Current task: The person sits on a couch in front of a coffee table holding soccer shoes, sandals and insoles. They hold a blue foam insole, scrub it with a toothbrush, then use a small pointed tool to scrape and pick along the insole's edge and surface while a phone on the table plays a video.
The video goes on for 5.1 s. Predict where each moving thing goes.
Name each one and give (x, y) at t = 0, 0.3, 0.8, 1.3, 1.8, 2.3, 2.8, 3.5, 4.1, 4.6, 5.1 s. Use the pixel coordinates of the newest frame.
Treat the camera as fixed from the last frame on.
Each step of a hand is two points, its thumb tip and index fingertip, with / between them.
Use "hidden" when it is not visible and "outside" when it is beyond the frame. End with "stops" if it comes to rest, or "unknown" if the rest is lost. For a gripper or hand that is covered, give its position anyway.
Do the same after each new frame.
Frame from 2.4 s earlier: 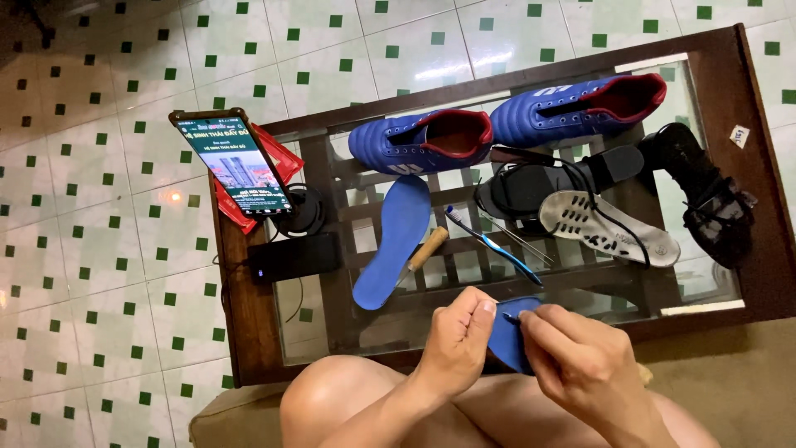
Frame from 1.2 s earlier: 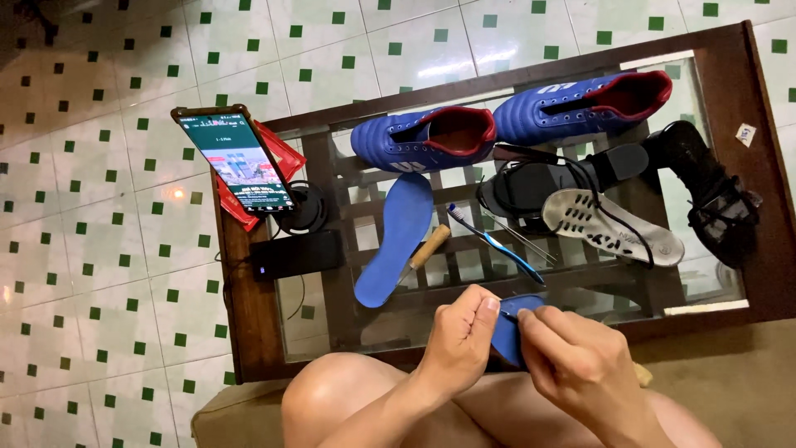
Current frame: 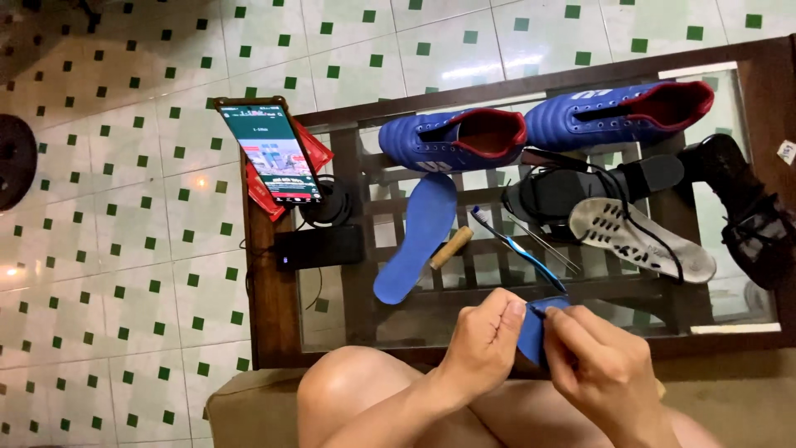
blue foam insole: (535, 331) (536, 329) (531, 331) (536, 329) (538, 326) (537, 322) (554, 312) (563, 303) stops
right hand: (558, 329)/(545, 317) (557, 326)/(547, 314) (551, 334)/(539, 320) (554, 328)/(546, 318) (556, 328)/(546, 322) (553, 331)/(548, 316) (566, 339)/(561, 321) (567, 339)/(561, 326) (559, 336)/(551, 326) stops

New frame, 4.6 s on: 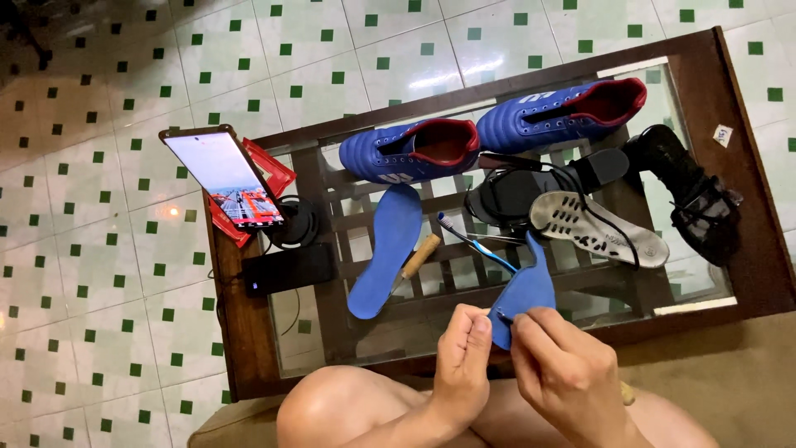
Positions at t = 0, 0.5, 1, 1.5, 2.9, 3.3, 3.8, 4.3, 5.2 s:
blue foam insole: (524, 296) (522, 300) (522, 293) (522, 299) (519, 299) (519, 298) (514, 305) stops
right hand: (522, 333)/(514, 330) (518, 342)/(512, 331) (520, 331)/(512, 328) (523, 339)/(512, 327) (523, 335)/(514, 329) (525, 334)/(517, 325) (520, 335)/(511, 326) (531, 328)/(523, 316) (527, 333)/(516, 321)

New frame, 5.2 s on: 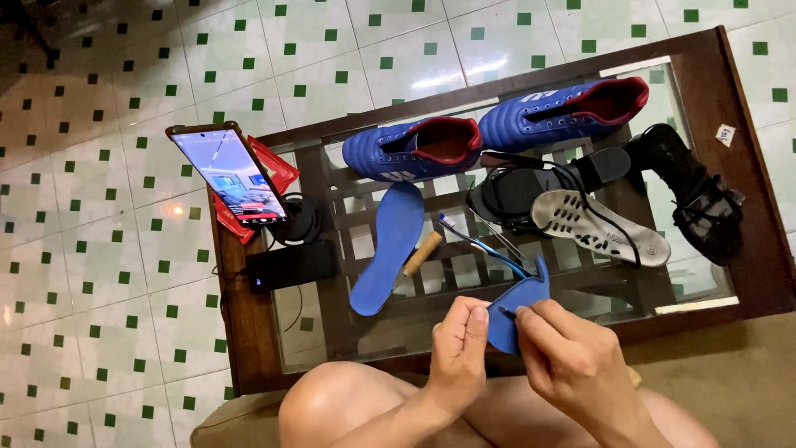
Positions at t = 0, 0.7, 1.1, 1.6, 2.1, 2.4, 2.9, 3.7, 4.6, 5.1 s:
left hand: (481, 314)/(495, 319) (482, 316)/(495, 318) (481, 313)/(493, 315) (482, 314)/(494, 317) (483, 309)/(493, 318) (482, 311)/(492, 319) (499, 330)/(502, 307) (488, 318)/(500, 308) stops

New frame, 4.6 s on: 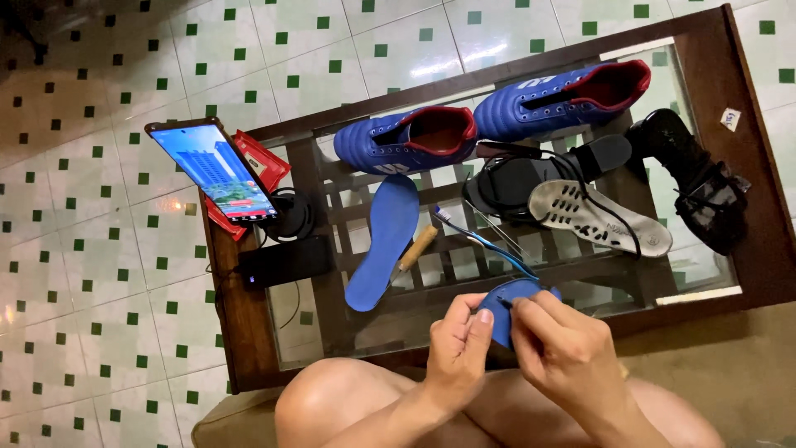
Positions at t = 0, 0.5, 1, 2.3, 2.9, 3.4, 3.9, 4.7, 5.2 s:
blue foam insole: (509, 305) (510, 306) (510, 308) (508, 308) (510, 307) (512, 306) (521, 298) (529, 297) (527, 292)
small pointed tool with wooden handle: (507, 304) (512, 299) (513, 305) (510, 305) (514, 298) (517, 298) (513, 306) (506, 322) (504, 321)

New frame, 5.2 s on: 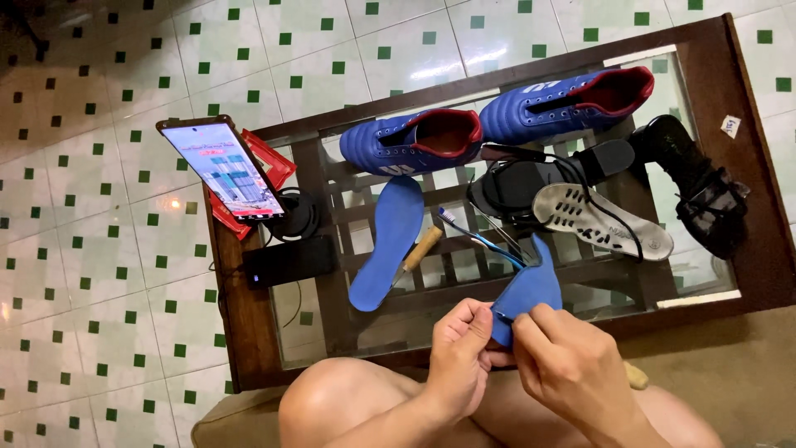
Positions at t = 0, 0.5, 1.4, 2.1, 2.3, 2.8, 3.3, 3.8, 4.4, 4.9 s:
small pointed tool with wooden handle: (506, 320) (503, 317) (506, 315) (512, 300) (518, 304) (503, 315) (507, 304) (506, 311) stops
right hand: (524, 333)/(520, 334) (520, 331)/(520, 333) (523, 328)/(521, 329) (528, 321)/(521, 318) (534, 324)/(524, 312) (523, 331)/(510, 319) (526, 320)/(513, 307) (531, 327)/(512, 312) (537, 335)/(512, 314) (543, 335)/(515, 316)

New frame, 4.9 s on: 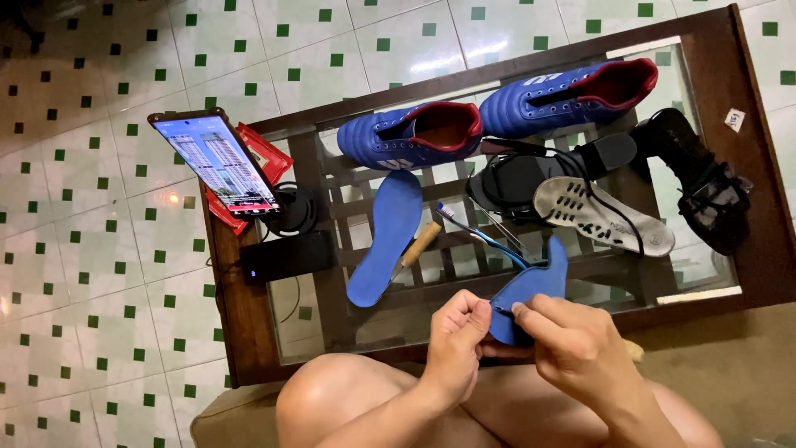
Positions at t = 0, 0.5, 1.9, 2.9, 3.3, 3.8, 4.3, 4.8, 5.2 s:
blue foam insole: (526, 292) (526, 291) (518, 304) (515, 317) (514, 319) (518, 315) stops

